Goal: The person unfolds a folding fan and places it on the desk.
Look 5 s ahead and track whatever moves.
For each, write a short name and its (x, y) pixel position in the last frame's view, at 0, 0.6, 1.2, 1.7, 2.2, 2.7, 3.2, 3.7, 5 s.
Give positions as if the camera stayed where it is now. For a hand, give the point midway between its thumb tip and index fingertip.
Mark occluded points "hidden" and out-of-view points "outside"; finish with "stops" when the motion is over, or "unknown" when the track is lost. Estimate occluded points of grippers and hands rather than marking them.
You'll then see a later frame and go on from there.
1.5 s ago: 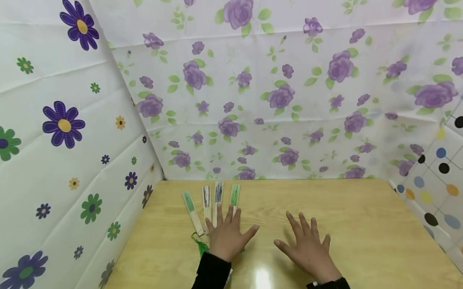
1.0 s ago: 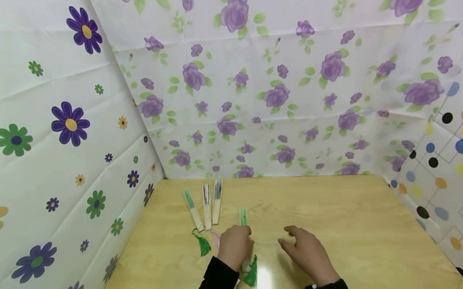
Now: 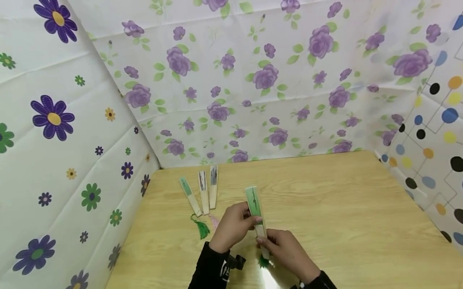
green folding fan with tree painting: (256, 217) (260, 202) (263, 201) (266, 199) (273, 202) (274, 198) (275, 201) (278, 200) (281, 197)
left hand: (257, 212) (253, 203) (248, 208) (246, 207) (250, 209) (247, 207) (250, 209) (250, 208) (246, 206)
right hand: (254, 239) (264, 221) (266, 226) (269, 223) (272, 229) (274, 226) (275, 225) (277, 229) (278, 224)

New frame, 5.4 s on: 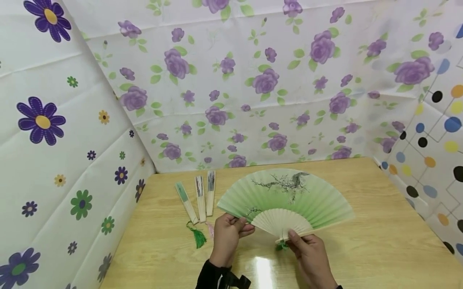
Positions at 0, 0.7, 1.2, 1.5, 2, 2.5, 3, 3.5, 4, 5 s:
green folding fan with tree painting: (284, 201) (287, 198) (282, 198) (282, 197) (281, 194) (288, 193) (297, 197) (333, 194) (363, 194) (356, 188)
white folding fan with pink flowers and butterflies: (211, 191) (211, 191) (211, 191) (211, 191) (211, 191) (211, 191) (211, 191) (211, 191) (211, 191) (248, 212)
grey folding fan with red blossoms and pink tassel: (200, 197) (200, 197) (200, 197) (200, 197) (200, 197) (200, 197) (200, 197) (200, 197) (200, 197) (211, 207)
left hand: (244, 214) (245, 217) (240, 214) (240, 213) (236, 215) (244, 216) (253, 214) (239, 204) (224, 208) (249, 218)
right hand: (282, 228) (288, 223) (285, 226) (287, 225) (286, 223) (293, 222) (301, 223) (333, 218) (362, 207) unknown

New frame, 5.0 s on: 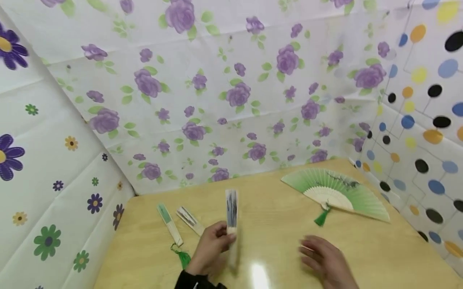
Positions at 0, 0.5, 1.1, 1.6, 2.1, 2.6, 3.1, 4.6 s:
white folding fan with pink flowers and butterflies: (232, 225) (237, 231) (234, 230) (241, 224) (253, 225) (258, 224) (263, 221) (263, 215)
grey folding fan with red blossoms and pink tassel: (194, 223) (238, 260) stops

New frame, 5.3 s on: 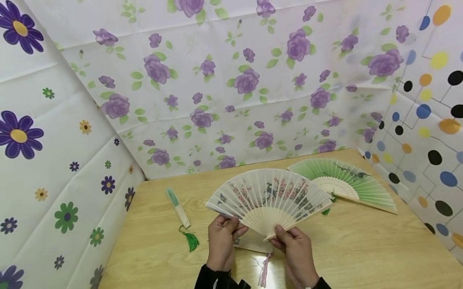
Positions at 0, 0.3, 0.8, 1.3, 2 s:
white folding fan with pink flowers and butterflies: (268, 200) (267, 195) (267, 191) (272, 189) (289, 195)
left hand: (235, 212) (234, 211) (232, 212) (236, 213) (248, 218)
right hand: (272, 225) (271, 218) (273, 214) (278, 212) (293, 218)

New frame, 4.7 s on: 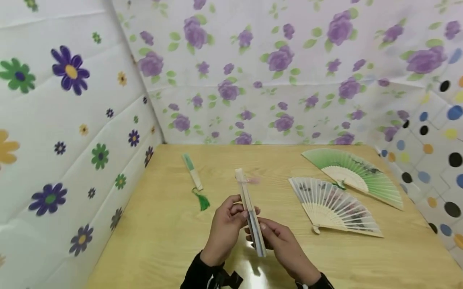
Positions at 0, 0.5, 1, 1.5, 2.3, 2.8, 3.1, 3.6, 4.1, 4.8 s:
grey folding fan with red blossoms and pink tassel: hidden (268, 223) (267, 217) (266, 223) (264, 205) (269, 213) (282, 203) (284, 210) (291, 203) (298, 203)

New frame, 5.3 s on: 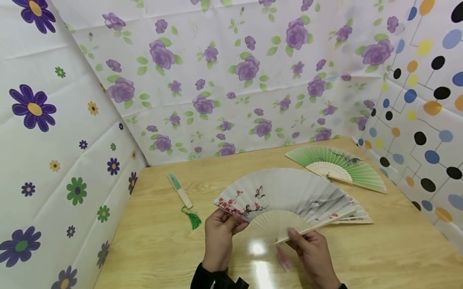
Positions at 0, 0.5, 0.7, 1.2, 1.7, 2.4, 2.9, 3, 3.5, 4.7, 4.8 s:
grey folding fan with red blossoms and pink tassel: (285, 201) (282, 199) (276, 200) (275, 197) (277, 191) (269, 189) (234, 208) (237, 212) (255, 214) (257, 217) (257, 217)
left hand: (237, 206) (232, 205) (230, 207) (226, 205) (227, 206) (222, 209) (192, 213) (197, 210) (218, 207) (179, 190) (179, 190)
right hand: (283, 225) (281, 224) (278, 224) (279, 220) (283, 215) (278, 211) (268, 240) (272, 246) (290, 247) (284, 253) (283, 252)

